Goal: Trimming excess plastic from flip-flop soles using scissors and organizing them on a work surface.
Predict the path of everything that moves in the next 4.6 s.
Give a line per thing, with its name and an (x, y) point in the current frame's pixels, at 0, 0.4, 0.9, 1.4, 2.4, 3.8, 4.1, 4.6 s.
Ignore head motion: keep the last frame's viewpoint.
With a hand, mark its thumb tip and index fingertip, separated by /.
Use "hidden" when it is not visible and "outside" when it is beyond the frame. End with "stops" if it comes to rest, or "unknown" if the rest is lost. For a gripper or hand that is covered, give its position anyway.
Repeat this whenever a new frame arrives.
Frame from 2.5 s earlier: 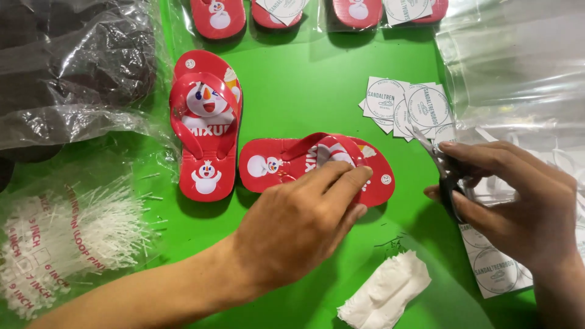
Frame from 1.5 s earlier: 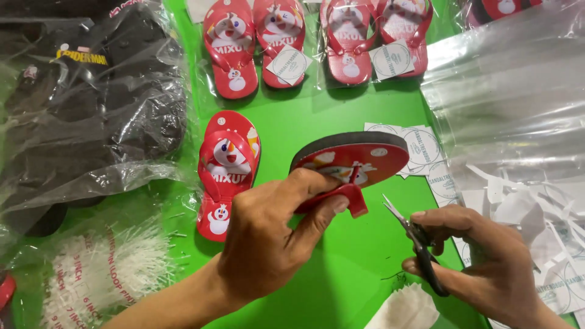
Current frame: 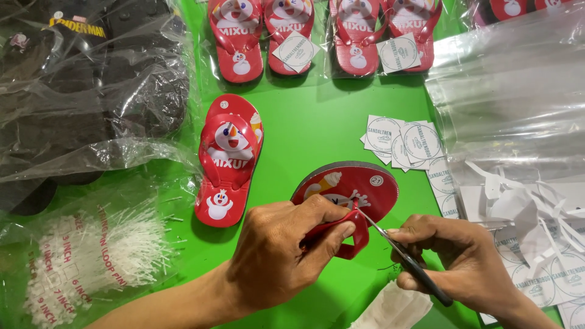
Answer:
red flip-flop with black sole: (340, 201) (342, 201) (344, 203) (345, 204) (348, 212) (308, 223) (309, 212) (315, 228)
black-handled scissors: (403, 255) (403, 252) (405, 253) (406, 250) (409, 254) (405, 225) (404, 225) (406, 219)
left hand: (349, 227)/(342, 220) (351, 227)/(345, 219) (351, 229)/(343, 224) (352, 230)/(345, 223) (352, 240)/(351, 230) (317, 242)/(316, 187) (329, 244)/(314, 176) (355, 269)/(333, 170)
right hand: (399, 283)/(388, 241) (396, 280)/(388, 238) (398, 279)/(393, 244) (398, 276)/(392, 238) (404, 288)/(400, 243) (411, 244)/(416, 210) (410, 241)/(411, 210) (412, 234)/(411, 205)

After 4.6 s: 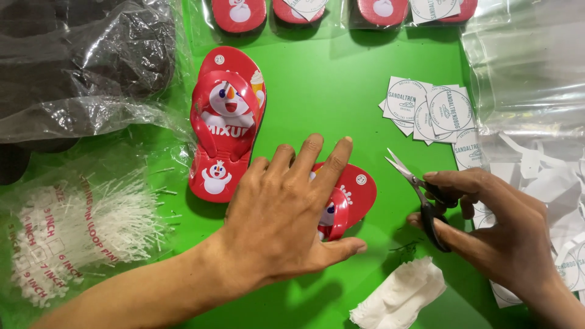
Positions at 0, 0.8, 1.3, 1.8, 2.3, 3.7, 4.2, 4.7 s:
red flip-flop with black sole: (322, 206) (326, 171) (339, 200) (317, 196) (300, 184) (332, 202) (325, 205) (322, 208)
black-handled scissors: (425, 197) (427, 200) (428, 202) (438, 201) (394, 169) (446, 204) (462, 211) (448, 219)
left hand: (365, 250)/(346, 140) (310, 176)/(281, 148) (311, 211)/(304, 188) (276, 219)/(279, 197) (264, 243)/(262, 249) (270, 225)/(292, 195) (294, 216)/(310, 197) (289, 214)/(307, 197)
right hand: (430, 214)/(432, 182) (411, 232)/(430, 175) (425, 215)/(433, 177) (416, 219)/(442, 171) (363, 211)/(349, 149) (447, 228)/(444, 185) (466, 234)/(474, 196) (459, 244)/(440, 204)

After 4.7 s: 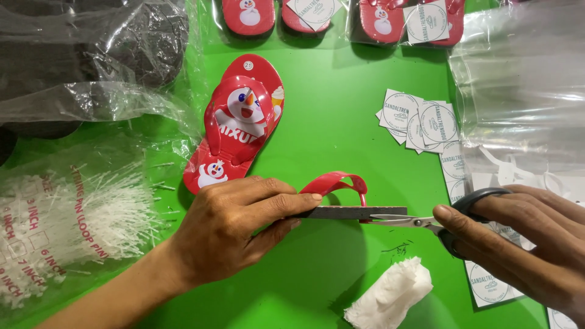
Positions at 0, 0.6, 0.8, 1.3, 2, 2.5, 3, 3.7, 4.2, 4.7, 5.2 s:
black-handled scissors: (443, 222) (439, 227) (438, 227) (438, 225) (434, 226) (439, 223) (439, 224) (433, 224) (431, 223) (424, 222) (423, 220)
right hand: (452, 246)/(438, 208) (456, 250)/(432, 215) (459, 252)/(431, 216) (453, 249)/(433, 210) (451, 251)/(425, 212) (470, 247)/(436, 208) (462, 245)/(434, 211) (449, 250)/(425, 209) (453, 249)/(423, 206) (440, 249)/(413, 209) (450, 251)/(417, 205)

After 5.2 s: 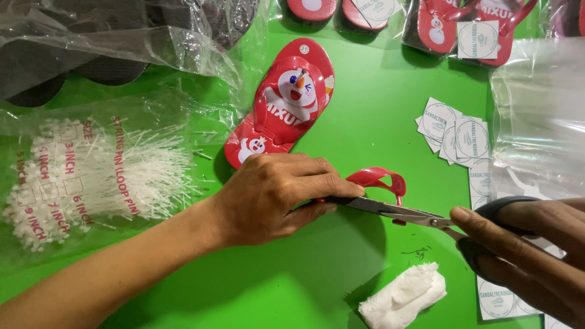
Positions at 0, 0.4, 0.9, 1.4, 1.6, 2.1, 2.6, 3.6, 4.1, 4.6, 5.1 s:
red flip-flop with black sole: (369, 202) (370, 201) (369, 201) (369, 202) (369, 201) (367, 201) (364, 202) (362, 200) (363, 201) (373, 212) (380, 214)
black-handled scissors: (457, 226) (453, 226) (448, 225) (447, 225) (445, 227) (437, 225) (430, 224) (420, 223) (419, 225) (472, 244) (468, 254)
left hand: (334, 200)/(359, 189) (334, 200)/(359, 188) (333, 200)/(359, 187) (335, 202)/(360, 189) (333, 199)/(360, 188) (334, 202)/(360, 189) (332, 203)/(358, 189) (332, 202)/(358, 188) (338, 201)/(359, 191) (340, 204)/(355, 202) (344, 204)/(358, 205)
right hand: (476, 260)/(457, 210) (468, 249)/(451, 211) (462, 251)/(447, 209) (458, 250)/(445, 207) (454, 252)/(443, 208) (449, 250)/(429, 206) (463, 259)/(424, 209) (447, 258)/(410, 205) (437, 252)/(407, 207) (463, 275)/(483, 228) (475, 277)/(470, 238)

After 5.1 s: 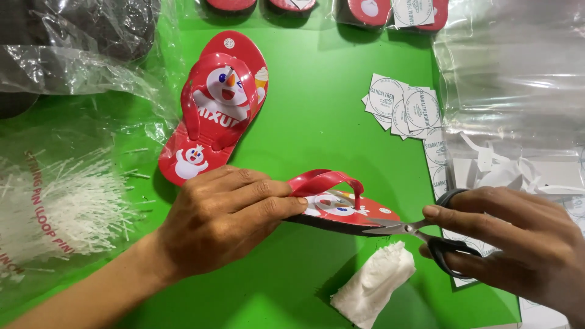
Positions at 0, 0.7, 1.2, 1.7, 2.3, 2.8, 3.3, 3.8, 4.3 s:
black-handled scissors: (426, 230) (422, 232) (422, 232) (421, 230) (419, 231) (416, 229) (414, 231) (408, 231) (408, 230)
right hand: (436, 253)/(425, 215) (442, 251)/(423, 215) (441, 251)/(424, 214) (443, 251)/(422, 215) (440, 255)/(417, 215) (444, 259)/(413, 213) (448, 264)/(415, 216) (436, 262)/(406, 214) (424, 261)/(405, 214)

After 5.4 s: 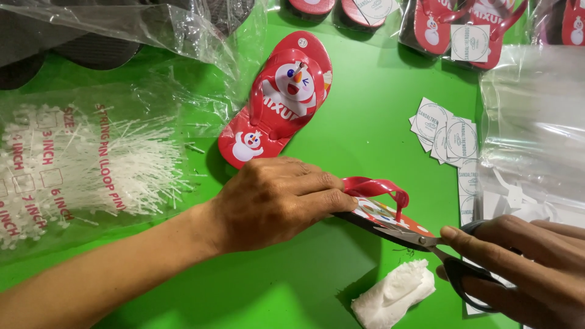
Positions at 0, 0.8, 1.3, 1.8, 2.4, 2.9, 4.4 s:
red flip-flop with black sole: (367, 210) (368, 211) (368, 212) (368, 211) (366, 212) (361, 189) (372, 197)
black-handled scissors: (441, 249) (438, 249) (435, 247) (434, 246) (452, 242) (458, 212) (434, 212)
left hand: (338, 196)/(352, 202) (338, 200)/(351, 203) (338, 198)/(351, 204) (339, 198)/(350, 205) (337, 197)/(350, 203) (351, 209)/(345, 210) (389, 205)/(398, 196)
right hand: (450, 281)/(438, 229) (466, 279)/(437, 231) (459, 276)/(435, 230) (450, 276)/(432, 229) (459, 275)/(456, 225) (451, 231)/(466, 194) (425, 230)/(442, 198)

